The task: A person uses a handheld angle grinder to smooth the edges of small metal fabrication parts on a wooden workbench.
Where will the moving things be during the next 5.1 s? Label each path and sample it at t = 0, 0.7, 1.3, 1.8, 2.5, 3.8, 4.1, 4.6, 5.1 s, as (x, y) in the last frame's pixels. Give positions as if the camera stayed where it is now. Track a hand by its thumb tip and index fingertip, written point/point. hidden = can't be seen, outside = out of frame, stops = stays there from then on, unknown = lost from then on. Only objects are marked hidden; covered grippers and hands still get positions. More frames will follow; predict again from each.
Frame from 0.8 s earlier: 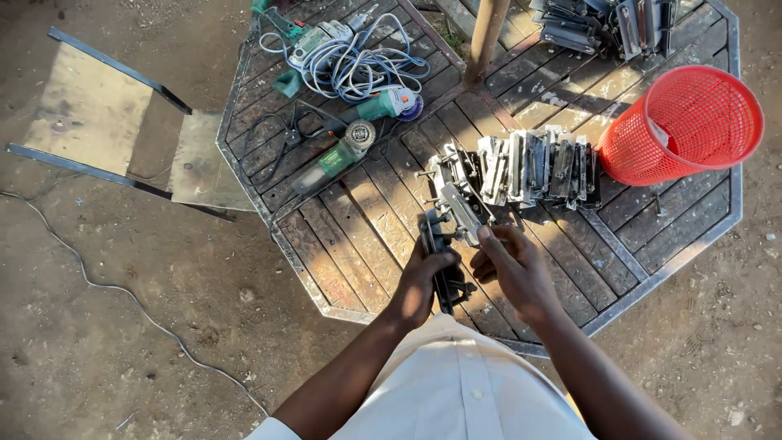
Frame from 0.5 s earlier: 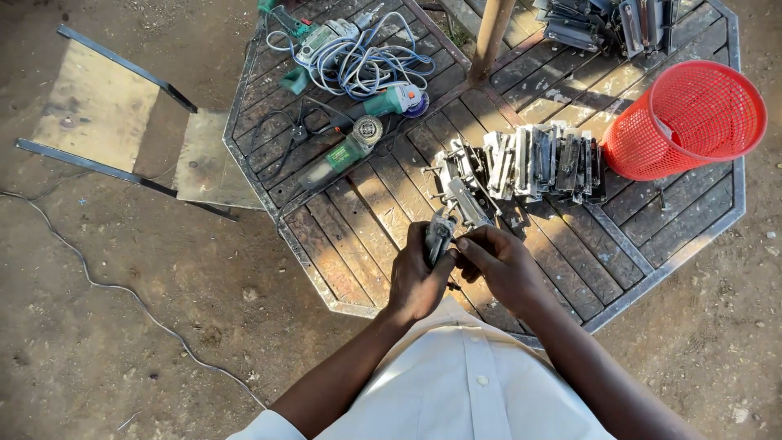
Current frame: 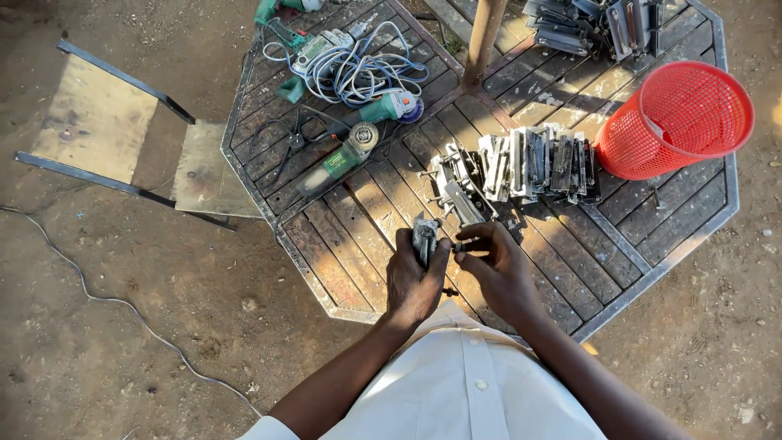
dark metal bracket with bolts: (424, 243) (442, 235) (447, 224) (451, 221) (444, 221) (479, 261) (492, 255) (450, 265) (389, 282)
left hand: (445, 239)/(423, 246) (464, 232)/(440, 235) (460, 217)/(433, 217) (473, 217)/(444, 218) (472, 219)/(444, 224) (500, 227)/(479, 238) (521, 224)/(491, 223) (475, 232)/(452, 233) (415, 253)/(403, 243)
right hand: (457, 255)/(463, 234) (477, 242)/(469, 226) (480, 235)/(473, 222) (479, 205)/(456, 216) (473, 223)/(467, 226) (500, 237)/(498, 234) (506, 224)/(497, 227) (474, 228)/(462, 230) (424, 249)/(425, 240)

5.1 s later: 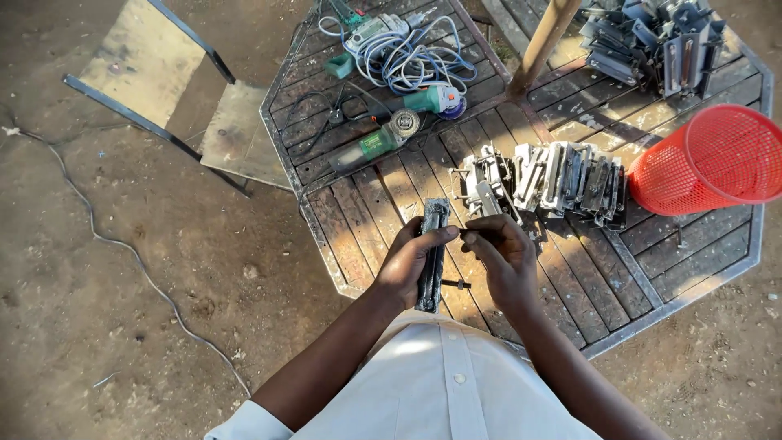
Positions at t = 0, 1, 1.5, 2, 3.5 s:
dark metal bracket with bolts: (433, 255) (445, 255) (438, 250) (418, 229) (416, 227)
left hand: (469, 230)/(450, 222) (475, 223)/(453, 216) (465, 218)/(446, 213) (421, 195)/(413, 212) (429, 193)/(408, 199)
right hand: (467, 233)/(469, 225) (484, 235)/(490, 219) (483, 216)/(477, 219) (474, 247)/(476, 237) (454, 245)/(453, 234)

